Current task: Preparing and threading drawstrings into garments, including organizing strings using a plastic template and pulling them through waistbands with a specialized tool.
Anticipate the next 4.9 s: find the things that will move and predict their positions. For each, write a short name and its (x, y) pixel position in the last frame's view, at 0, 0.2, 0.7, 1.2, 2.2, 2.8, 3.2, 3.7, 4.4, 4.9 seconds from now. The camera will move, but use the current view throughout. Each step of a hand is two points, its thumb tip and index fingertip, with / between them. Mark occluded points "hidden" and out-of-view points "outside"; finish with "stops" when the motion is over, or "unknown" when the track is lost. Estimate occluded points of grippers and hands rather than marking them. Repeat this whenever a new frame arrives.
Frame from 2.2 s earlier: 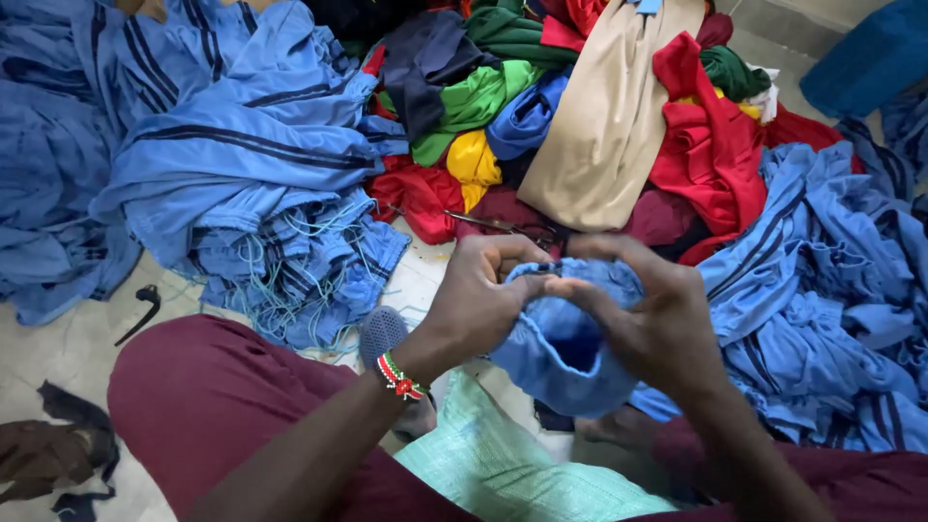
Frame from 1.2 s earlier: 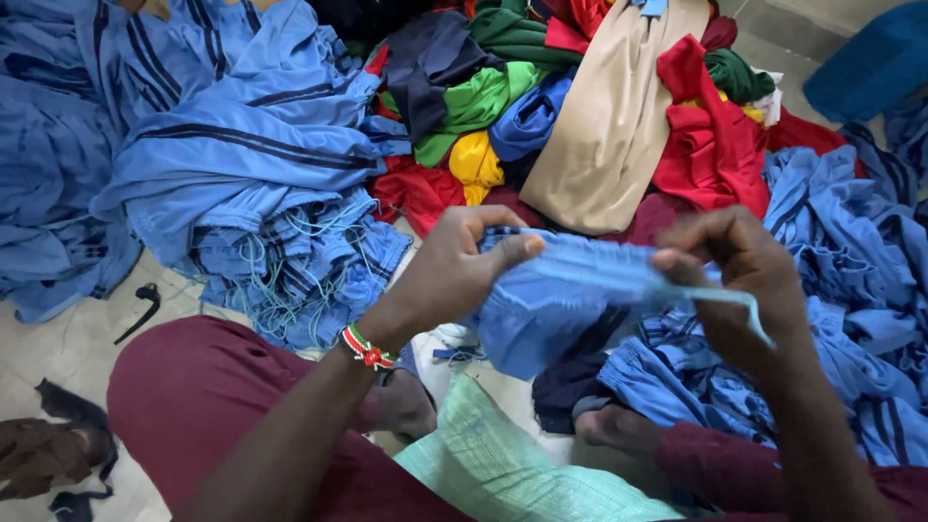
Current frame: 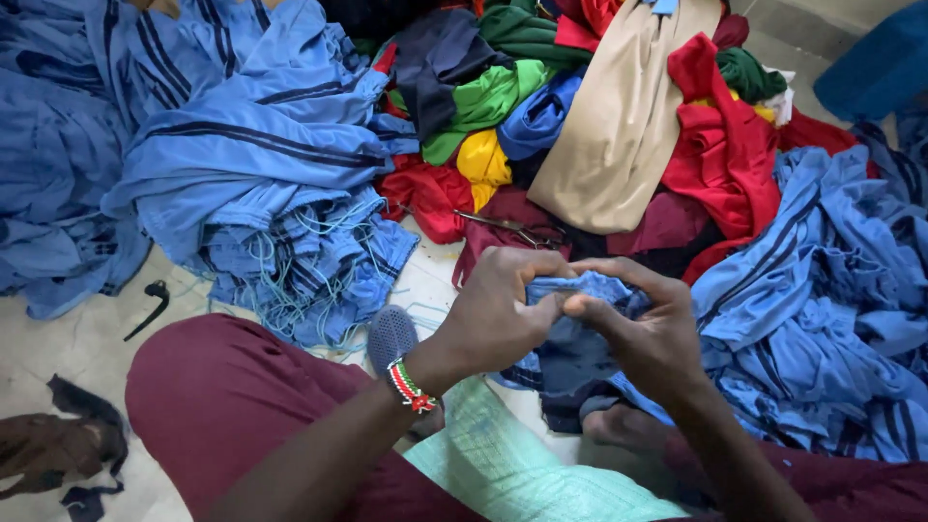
blue track pants with navy stripes: (580, 326) (578, 319) (560, 328) (601, 296) (589, 363) (571, 338) (579, 317) (575, 326) (584, 328) (584, 311)
left hand: (560, 299)/(580, 299) (514, 298)/(567, 269) (590, 319)/(573, 331) (570, 264)/(548, 304) (558, 313)/(567, 342) (551, 296)/(571, 274) (552, 284)/(563, 289) (525, 304)/(562, 281) (595, 269)/(569, 325) (555, 269)/(556, 316)
right hand: (555, 311)/(568, 275) (612, 271)/(626, 257) (591, 264)/(585, 307) (732, 236)/(718, 262) (655, 375)/(635, 245) (544, 297)/(542, 266) (612, 268)/(608, 270) (622, 273)/(620, 257) (632, 241)/(599, 286) (615, 296)/(612, 278)

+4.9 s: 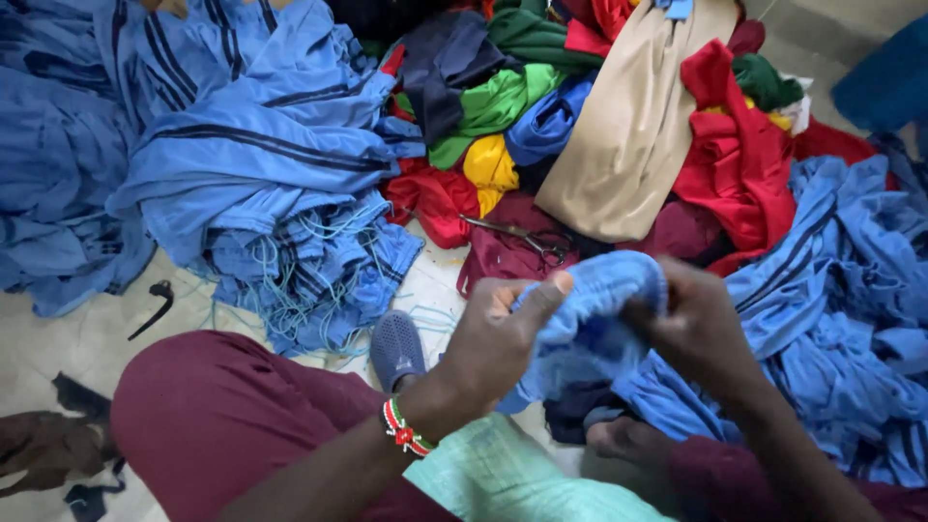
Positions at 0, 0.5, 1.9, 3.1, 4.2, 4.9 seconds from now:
blue track pants with navy stripes: (592, 326) (589, 348) (590, 348) (565, 381) (632, 294) (594, 323)
thin metal threading tool: hidden hidden hidden (593, 304) (705, 275) (674, 262)
left hand: (564, 286)/(563, 334) (586, 316)/(580, 350) (558, 314)/(575, 308) (580, 309)/(578, 318) (669, 295)/(658, 259) (614, 362)/(599, 305)
right hand: (624, 310)/(621, 291) (602, 339)/(606, 315) (638, 287)/(645, 290) (603, 301)/(606, 314) (674, 278)/(642, 261) (646, 295)/(618, 284)

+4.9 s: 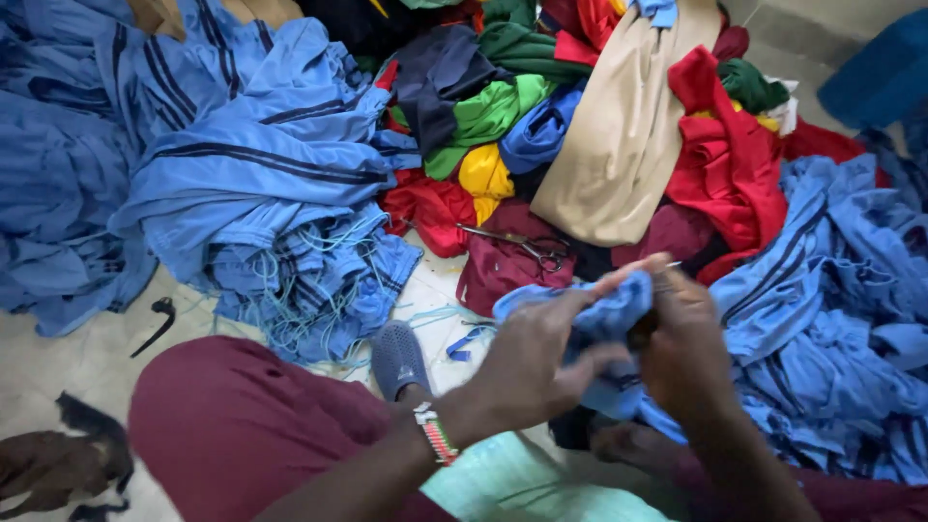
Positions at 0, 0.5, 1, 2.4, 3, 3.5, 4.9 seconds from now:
blue track pants with navy stripes: (594, 326) (625, 341) (561, 357) (579, 322) (518, 389) (518, 362) (495, 323)
metal scissors: (519, 242) (519, 242) (519, 242) (519, 242) (519, 242) (519, 242) (534, 256)
light blue drawstring: hidden (699, 289) (712, 288) hidden hidden hidden (453, 276)
thin metal threading tool: (670, 264) (739, 252) hidden (639, 292) hidden hidden hidden
left hand: (615, 363)/(599, 309) (627, 356)/(588, 371) (560, 340)/(528, 356) (572, 329)/(554, 298) (448, 262)/(453, 264) (497, 264)/(493, 283) (460, 299)/(463, 301)
right hand: (645, 297)/(617, 288) (743, 245)/(735, 249) (820, 259)/(844, 229) (605, 313)/(639, 324) (578, 501)/(596, 506) (572, 397)/(589, 416) (545, 296)/(544, 276)

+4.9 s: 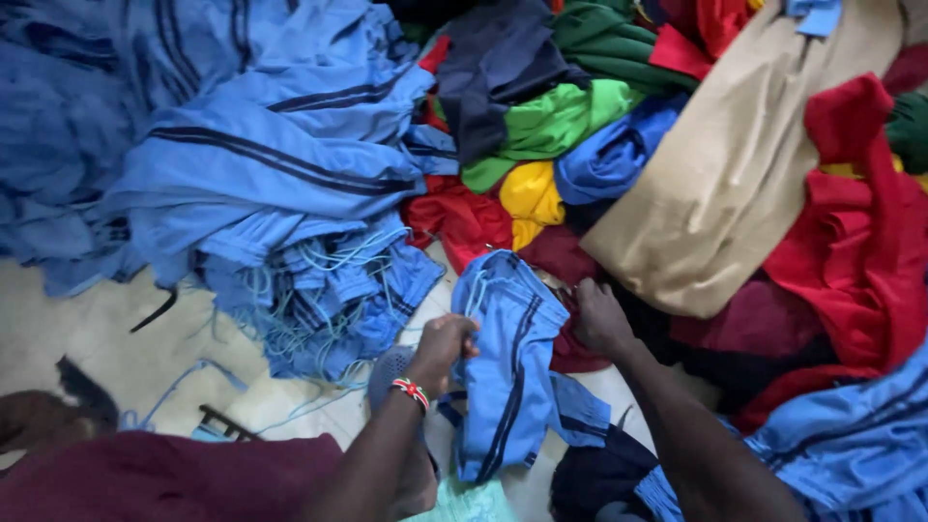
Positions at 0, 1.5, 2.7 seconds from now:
blue track pants with navy stripes: (510, 362) (485, 376) (526, 438)
metal scissors: (573, 294) (481, 357) (559, 305)
left hand: (475, 326)/(479, 329) (441, 391)/(455, 398) (606, 380)/(623, 345)
right hand: (579, 326)/(582, 303) (510, 385)/(531, 381) outside

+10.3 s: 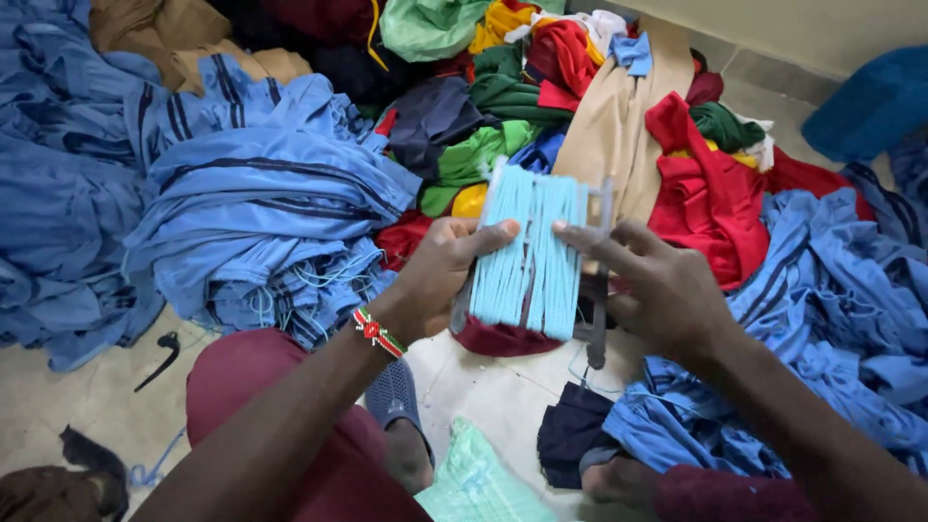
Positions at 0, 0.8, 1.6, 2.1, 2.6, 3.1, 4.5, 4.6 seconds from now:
black plastic template wound with light blue string: (534, 254) (542, 266) (557, 258) (555, 201) (602, 175) (546, 186) (585, 238) (553, 268)
left hand: (495, 222)/(513, 236) (504, 206)/(514, 243) (502, 211)/(502, 249) (509, 223)/(513, 209) (490, 255)/(513, 159) (514, 222)/(516, 222) (530, 257)/(533, 170) (525, 243)/(527, 174)
right hand: (600, 281)/(574, 221) (610, 273)/(584, 224) (617, 278)/(588, 214) (653, 242)/(632, 239) (642, 233)/(639, 274) (659, 231)/(647, 214) (646, 248)/(645, 278) (626, 264)/(624, 290)

